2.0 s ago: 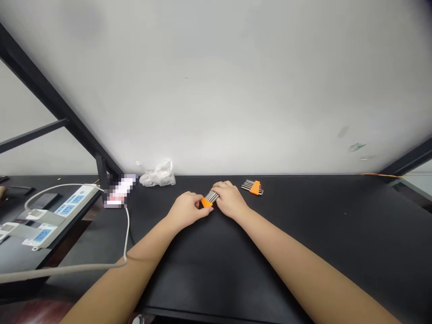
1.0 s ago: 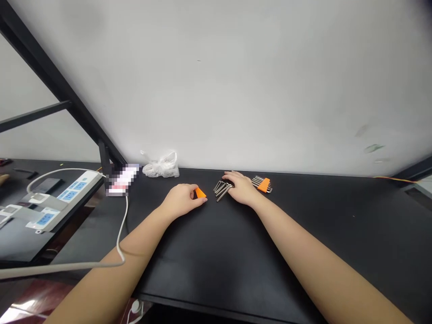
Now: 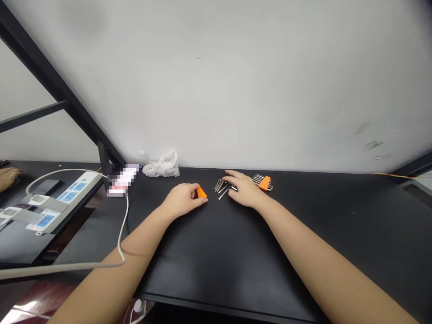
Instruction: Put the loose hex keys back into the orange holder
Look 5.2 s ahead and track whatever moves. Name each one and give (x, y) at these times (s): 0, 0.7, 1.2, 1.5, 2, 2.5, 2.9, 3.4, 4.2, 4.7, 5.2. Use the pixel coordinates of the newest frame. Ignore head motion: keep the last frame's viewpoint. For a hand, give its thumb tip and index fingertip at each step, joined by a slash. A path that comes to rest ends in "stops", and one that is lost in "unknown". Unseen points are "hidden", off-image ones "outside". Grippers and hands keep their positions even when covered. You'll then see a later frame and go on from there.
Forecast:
bunch of silver hex keys: (223, 187) (218, 190) (215, 193) (214, 193) (217, 188) (215, 193) (232, 217) (235, 218) stops
left hand: (207, 200)/(196, 200) (207, 200)/(196, 199) (207, 200)/(197, 200) (207, 200)/(198, 198) (207, 200)/(199, 198) (207, 200)/(202, 195) (208, 200)/(201, 196) (207, 200)/(203, 193) (208, 200)/(205, 190) stops
right hand: (232, 190)/(222, 179) (225, 198)/(217, 197) (224, 202)/(212, 203) (222, 193)/(212, 186) (226, 188)/(218, 177) (228, 196)/(217, 187) (252, 229)/(236, 211) (244, 224)/(238, 210) (257, 211)/(246, 211) (256, 212)/(246, 213) (251, 215)/(243, 207)

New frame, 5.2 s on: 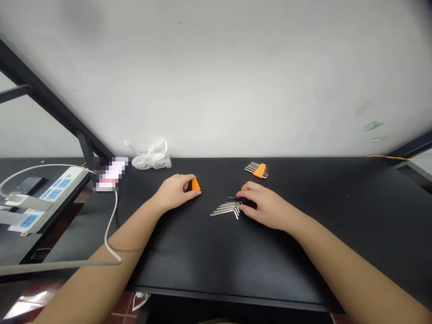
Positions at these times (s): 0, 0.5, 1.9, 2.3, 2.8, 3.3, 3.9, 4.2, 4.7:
orange hex key holder: (195, 184) (196, 184) (210, 194) (211, 197) (216, 200) stops
bunch of silver hex keys: (227, 209) (227, 208) (239, 184) stops
largest silver hex key: hidden hidden (225, 198) (226, 200) (223, 205) (219, 207) stops
silver hex key: hidden hidden hidden hidden hidden (232, 191) (228, 202) (229, 201) (227, 204)
left hand: (200, 192)/(197, 182) (200, 191)/(198, 180) (211, 203)/(213, 189) (213, 207)/(213, 194) (219, 209)/(215, 202) stops
right hand: (243, 206)/(235, 198) (236, 213)/(231, 207) (239, 198)/(237, 203) (240, 200)/(235, 205) (232, 207)/(225, 203) (244, 195)/(239, 194) (242, 204)/(240, 209) (242, 201)/(239, 206) (240, 203)/(235, 208)

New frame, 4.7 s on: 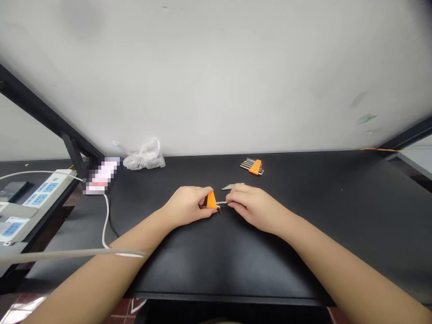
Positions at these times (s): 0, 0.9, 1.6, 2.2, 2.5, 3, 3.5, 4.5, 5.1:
silver hex key: hidden hidden (229, 187) (225, 199) (223, 199) (222, 204) (218, 201) hidden hidden
silver hex key: hidden hidden hidden hidden hidden hidden (231, 187) (224, 201) (220, 202)
left hand: (215, 211)/(208, 203) (215, 210)/(211, 201) (216, 207)/(212, 196) (215, 207)/(213, 194) (215, 207)/(215, 193) (218, 211)/(215, 204) (215, 209)/(214, 198) (215, 209)/(215, 198) (217, 212)/(217, 199)
right hand: (236, 202)/(230, 208) (237, 192)/(234, 192) (239, 191)/(235, 190) (237, 203)/(237, 206) (236, 202)/(231, 205) (231, 207)/(222, 204) (240, 188)/(236, 189) (234, 203)/(236, 206) (234, 195)/(228, 193)

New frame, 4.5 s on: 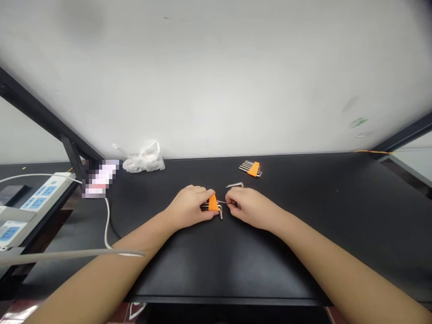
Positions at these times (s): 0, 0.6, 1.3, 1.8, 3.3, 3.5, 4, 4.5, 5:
small silver hex key: hidden hidden (231, 188) (223, 200) (223, 202) (223, 201) hidden hidden hidden
small silver hex key: hidden hidden hidden hidden hidden hidden (230, 186) (228, 200) (223, 198)
left hand: (215, 211)/(214, 200) (216, 214)/(217, 201) (214, 213)/(216, 197) (215, 212)/(217, 198) (221, 216)/(221, 200) (219, 215)/(222, 194) (213, 209)/(214, 189) (214, 211)/(217, 195) (214, 212)/(219, 196)
right hand: (233, 205)/(235, 208) (233, 197)/(227, 195) (241, 188)/(238, 193) (236, 205)/(236, 209) (220, 202)/(222, 203) (223, 198)/(227, 209) (240, 185)/(236, 188) (239, 206)/(237, 207) (233, 199)/(231, 204)

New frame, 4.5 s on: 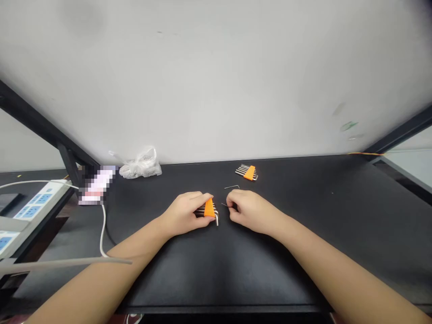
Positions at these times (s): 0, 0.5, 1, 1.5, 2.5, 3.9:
orange hex key holder: (209, 208) (211, 209) (210, 209) (213, 211) (209, 211) (215, 221)
largest silver hex key: (215, 216) (216, 217) (216, 217) (218, 219) (215, 219) (221, 231)
smallest silver hex key: (232, 186) (232, 186) (232, 186) (232, 186) (224, 204) (218, 208)
left hand: (211, 217)/(214, 200) (211, 218)/(216, 201) (211, 217)/(215, 200) (216, 221)/(217, 206) (210, 220)/(214, 207) (219, 233)/(224, 211)
right hand: (236, 211)/(235, 212) (230, 204)/(228, 209) (232, 203)/(228, 209) (230, 211)/(222, 214) (236, 209)/(236, 212) (219, 210)/(221, 203)

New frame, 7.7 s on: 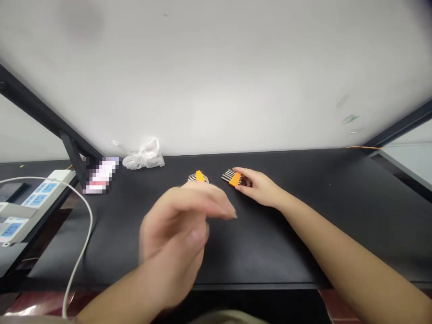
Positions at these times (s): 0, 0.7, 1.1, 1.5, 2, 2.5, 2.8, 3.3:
orange hex key holder: (236, 179) (227, 191) (230, 190) (231, 190) (231, 191) (233, 193) (231, 191) (227, 193)
bunch of silver hex keys: (229, 176) (219, 190) (222, 189) (235, 191) (238, 189) (240, 192) (244, 188) (245, 175)
left hand: (217, 214)/(225, 198) (233, 206)/(232, 181) (237, 206)/(233, 187) (239, 207)/(230, 185) (240, 205)/(231, 186) (241, 207)/(232, 192) (239, 204)/(230, 190) (233, 203)/(226, 190)
right hand: (238, 187)/(232, 170) (232, 202)/(224, 185) (236, 201)/(225, 187) (233, 183)/(236, 195) (235, 178)/(238, 188) (233, 178)/(241, 193) (244, 173)/(248, 187) (247, 164)/(255, 176)

